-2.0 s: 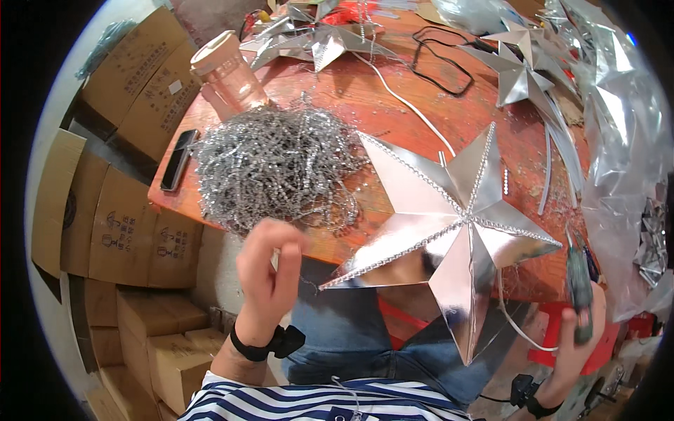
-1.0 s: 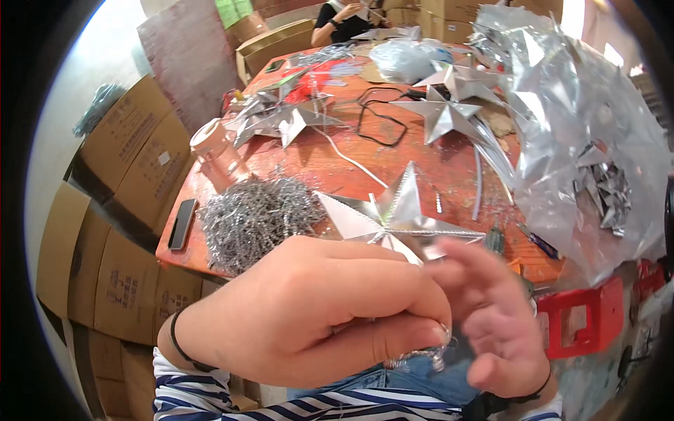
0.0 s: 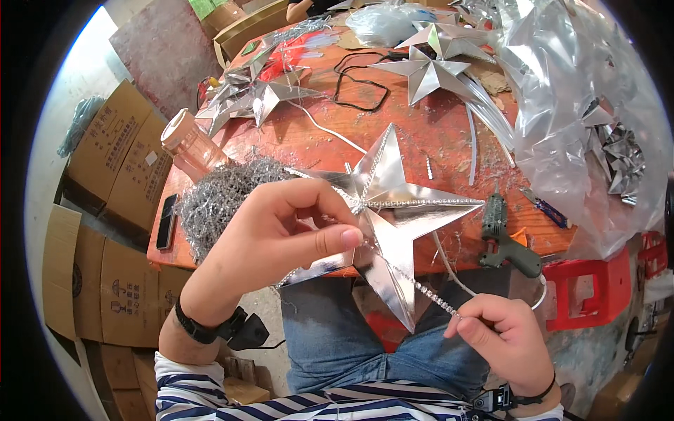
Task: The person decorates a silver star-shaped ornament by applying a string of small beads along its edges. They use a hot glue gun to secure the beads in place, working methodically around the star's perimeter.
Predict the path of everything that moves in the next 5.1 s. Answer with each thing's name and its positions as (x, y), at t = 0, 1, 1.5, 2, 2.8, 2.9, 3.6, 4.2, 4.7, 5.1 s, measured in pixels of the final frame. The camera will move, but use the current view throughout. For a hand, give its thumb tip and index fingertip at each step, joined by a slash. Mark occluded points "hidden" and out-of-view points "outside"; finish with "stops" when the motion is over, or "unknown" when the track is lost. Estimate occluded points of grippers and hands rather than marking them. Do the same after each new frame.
short string of silver beads: (413, 282) (391, 266) (390, 267) (391, 269) (389, 272) (389, 272) (390, 273) (391, 270) (397, 274) (403, 274)
left hand: (357, 233)/(349, 234) (363, 206)/(358, 199) (361, 206)/(361, 183) (362, 212)/(361, 185) (363, 211)/(360, 185) (363, 211)/(360, 185) (364, 210)/(361, 185) (363, 210)/(361, 190) (354, 207)/(360, 197) (352, 216)/(363, 204)
right hand: (456, 326)/(454, 330) (426, 340)/(429, 342) (423, 348)/(431, 347) (431, 344)/(430, 362) (416, 354)/(421, 367) (415, 354)/(420, 367) (420, 360)/(424, 366) (439, 340)/(437, 341) (453, 340)/(445, 338) (458, 344)/(444, 349)

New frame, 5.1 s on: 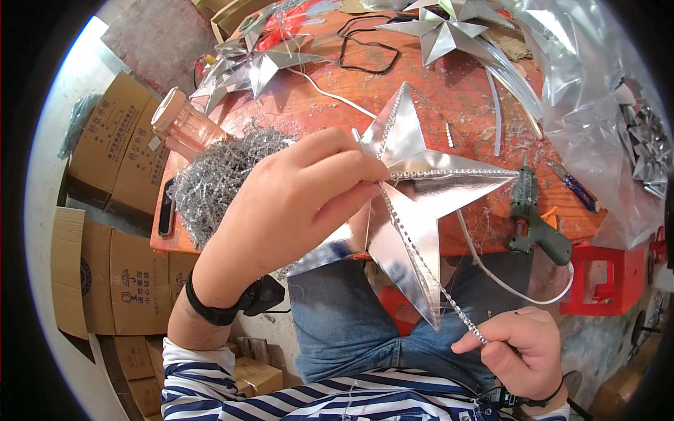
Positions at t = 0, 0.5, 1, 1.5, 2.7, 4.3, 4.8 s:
short string of silver beads: (422, 263) (424, 260) (425, 263) (412, 269) (413, 266) (414, 257) (411, 251)
left hand: (360, 191)/(373, 177) (351, 173)/(351, 159) (366, 185)/(364, 170) (368, 199)/(374, 139) (377, 189)/(385, 130) (371, 183)/(380, 131) (365, 173)/(375, 133)
right hand: (484, 349)/(465, 350) (481, 348)/(474, 341) (476, 348)/(469, 343) (448, 364)/(448, 357) (444, 362)/(446, 355) (440, 337)/(443, 338) (438, 333)/(440, 330)

